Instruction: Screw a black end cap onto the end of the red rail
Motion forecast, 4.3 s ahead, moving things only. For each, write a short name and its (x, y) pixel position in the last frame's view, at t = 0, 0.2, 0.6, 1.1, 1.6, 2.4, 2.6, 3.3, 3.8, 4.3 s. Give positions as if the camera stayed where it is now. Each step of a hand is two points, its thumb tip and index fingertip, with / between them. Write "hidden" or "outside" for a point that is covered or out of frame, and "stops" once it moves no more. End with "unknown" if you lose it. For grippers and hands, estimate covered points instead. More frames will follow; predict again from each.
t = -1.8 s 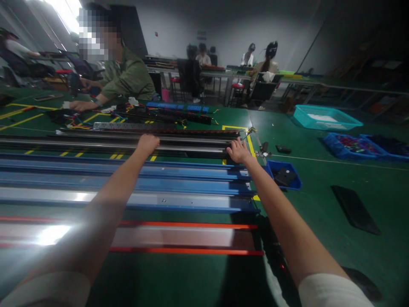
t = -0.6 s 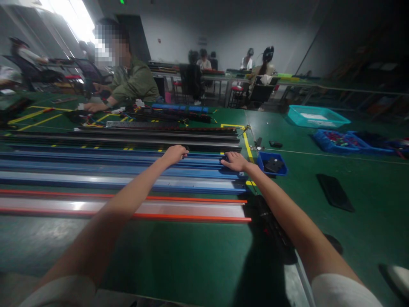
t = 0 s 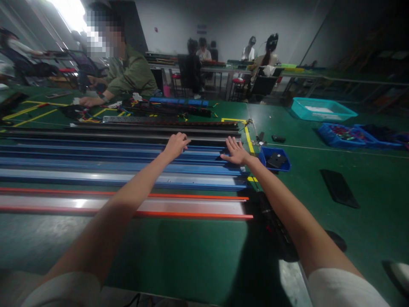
long blue rail: (121, 165) (121, 165) (121, 165) (121, 165) (121, 165) (122, 165) (118, 165) (118, 161) (121, 157) (123, 155)
left hand: (186, 146)/(189, 143) (185, 144)/(191, 139) (189, 144)/(190, 139) (190, 146)/(189, 140) (189, 146)/(187, 141) (187, 162)/(185, 162) (187, 162)/(183, 162) (189, 161)/(190, 154) (190, 156)/(189, 152) (190, 152)/(191, 148)
right hand: (220, 155)/(225, 139) (219, 154)/(224, 138) (219, 151)/(224, 136) (219, 150)/(223, 138) (219, 149)/(223, 140) (226, 165)/(226, 153) (225, 166)/(225, 152) (227, 162)/(227, 148) (228, 160)/(227, 146) (226, 157)/(227, 144)

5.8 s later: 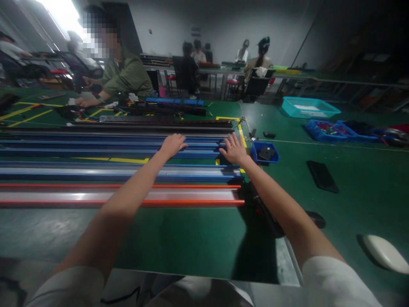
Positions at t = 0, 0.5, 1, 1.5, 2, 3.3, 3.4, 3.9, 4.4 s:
long blue rail with silver center: (120, 172) (123, 173) (121, 172) (122, 169) (120, 168) (124, 162) (124, 162) (129, 163) (132, 161)
long red rail: (121, 196) (121, 196) (121, 196) (121, 196) (121, 196) (121, 196) (121, 196) (121, 196) (134, 196)
left hand: (186, 146)/(184, 141) (175, 167)/(176, 164) (171, 166)/(174, 164) (172, 163)/(174, 164) (173, 159)/(179, 154) (175, 155)/(176, 157) (175, 155)/(175, 157) (205, 170)/(206, 159) (223, 208)/(221, 185)
right hand: (219, 149)/(223, 139) (217, 164)/(219, 155) (216, 165)/(219, 154) (217, 164)/(220, 151) (218, 162)/(220, 148) (218, 156)/(219, 150) (218, 156)/(219, 151) (219, 153)/(221, 148) unknown

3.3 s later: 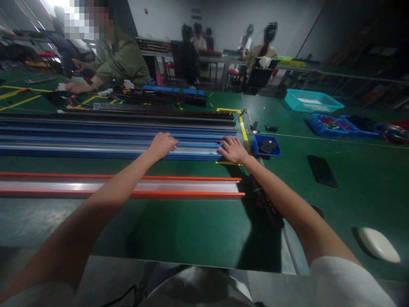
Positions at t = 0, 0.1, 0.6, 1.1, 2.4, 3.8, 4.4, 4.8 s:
long blue rail with silver center: (120, 152) (121, 152) (125, 153) (130, 151) stops
long red rail: (121, 186) (121, 186) (121, 186) (131, 187) (108, 185) (105, 184) (105, 185) (96, 181)
black end cap: hidden hidden hidden hidden (269, 146) (236, 157) (221, 170) (228, 161)
left hand: (174, 146)/(174, 148) (174, 146)/(174, 148) (206, 162)/(206, 150) (222, 200)/(221, 178) (172, 195)/(181, 177) (173, 194)/(181, 177) (184, 197)/(187, 178) (195, 195)/(195, 178)

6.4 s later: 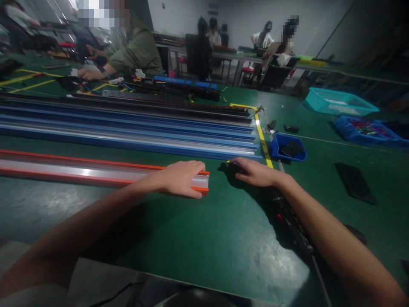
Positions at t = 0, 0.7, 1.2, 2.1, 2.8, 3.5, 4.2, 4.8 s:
long red rail: (104, 173) (116, 172) (115, 171) (110, 170) (116, 172) (119, 172) (119, 172) (118, 169)
black end cap: (236, 169) (235, 170) (233, 172) (228, 182) (233, 175) (224, 184) (213, 180) (209, 177)
left hand: (202, 197)/(201, 176) (202, 196)/(200, 178) (202, 197)/(200, 178) (201, 197)/(201, 177) (201, 197)/(200, 178) (202, 197)/(203, 177) (201, 195)/(204, 178) (202, 190)/(210, 168)
right hand: (237, 175)/(230, 164) (231, 179)/(230, 166) (235, 173)/(224, 172) (226, 185)/(229, 187) (233, 181)/(238, 183) (226, 180)/(222, 181) (220, 186)/(216, 175) (210, 193)/(202, 159)

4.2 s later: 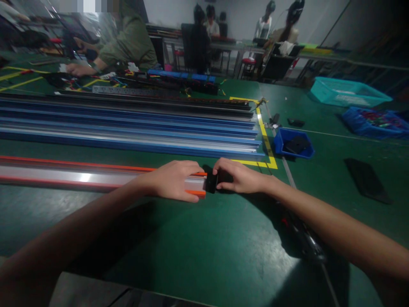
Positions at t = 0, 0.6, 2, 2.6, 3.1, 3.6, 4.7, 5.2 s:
black cordless drill: (300, 229) (300, 229) (300, 229) (300, 229) (300, 229) (300, 229) (313, 193) (259, 200)
left hand: (198, 199)/(202, 179) (199, 193)/(208, 168) (200, 193)/(210, 166) (199, 193)/(210, 176) (199, 193)/(210, 176) (199, 193)/(213, 161) (207, 179)/(212, 157) (220, 195)/(214, 182)
right hand: (218, 188)/(214, 177) (208, 196)/(198, 160) (210, 194)/(201, 153) (229, 156)/(226, 143) (269, 187)/(259, 180) unknown

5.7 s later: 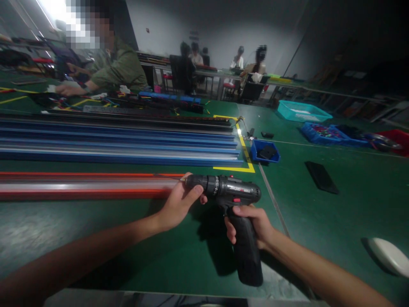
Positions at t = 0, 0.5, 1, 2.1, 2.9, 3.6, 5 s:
black cordless drill: (231, 194) (233, 200) (238, 208) (273, 175) (259, 184) (255, 186) (255, 187)
small black screw: hidden hidden hidden (222, 184) (207, 177) (194, 160) (196, 161)
left hand: (205, 185)/(200, 186) (209, 196)/(202, 195) (222, 200)/(212, 198) (218, 189)/(217, 193) (203, 176)/(205, 176) (194, 160)/(190, 160) (196, 162)/(194, 161)
right hand: (233, 208)/(230, 222) (237, 215)/(229, 221) (249, 218)/(225, 231) (282, 193)/(266, 188) (260, 198)/(246, 197) (256, 197)/(244, 201) (256, 196)/(243, 200)

